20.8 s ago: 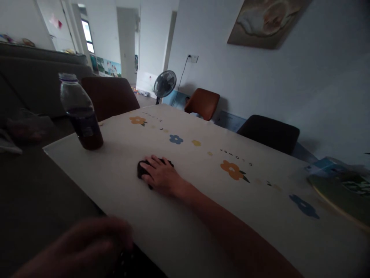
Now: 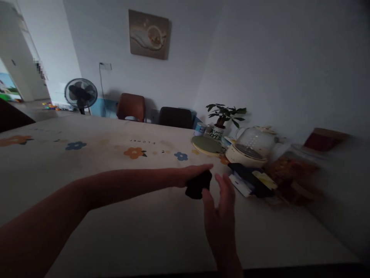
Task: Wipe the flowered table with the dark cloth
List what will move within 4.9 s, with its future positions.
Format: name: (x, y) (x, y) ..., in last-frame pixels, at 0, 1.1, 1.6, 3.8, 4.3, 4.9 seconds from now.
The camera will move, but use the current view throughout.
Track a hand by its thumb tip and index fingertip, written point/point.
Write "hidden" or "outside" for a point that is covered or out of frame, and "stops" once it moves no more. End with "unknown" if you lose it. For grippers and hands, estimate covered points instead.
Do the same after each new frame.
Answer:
dark cloth: (198, 184) (211, 187) (183, 184) (156, 127) (157, 126) (150, 136)
left hand: (212, 165)/(211, 179) (204, 189)/(208, 180) (186, 181)/(186, 173) unknown
right hand: (205, 189)/(210, 176) (205, 167)/(205, 171) (184, 169)/(185, 172) (155, 119)/(155, 122) (157, 118)/(157, 122) (154, 121)/(153, 124)

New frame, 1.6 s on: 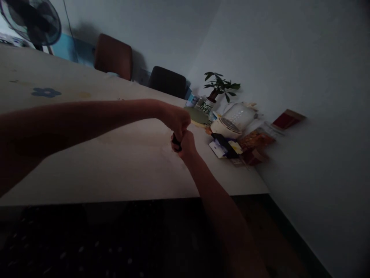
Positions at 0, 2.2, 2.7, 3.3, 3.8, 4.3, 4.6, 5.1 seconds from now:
dark cloth: (176, 142) (149, 88) (150, 87) (143, 97) (111, 79) (92, 108) (95, 108) (42, 97)
right hand: (179, 130)/(180, 132) (148, 78)/(148, 82) (151, 77)/(150, 82) (148, 79)/(147, 83) (111, 52)/(109, 56) (90, 90)/(92, 91) (79, 100)/(91, 94) (4, 85)/(30, 81)

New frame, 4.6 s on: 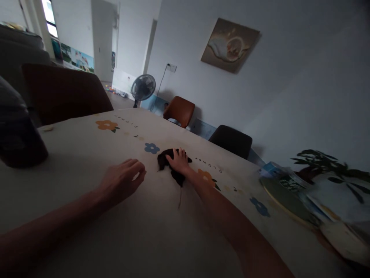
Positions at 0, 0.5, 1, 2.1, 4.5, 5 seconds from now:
dark cloth: (173, 164) (142, 148) hidden hidden outside outside
left hand: (142, 169)/(141, 173) (133, 154)/(133, 157) (122, 146)/(121, 143) (123, 154)/(121, 150) unknown
right hand: (165, 156)/(173, 150) (128, 140)/(139, 135) unknown

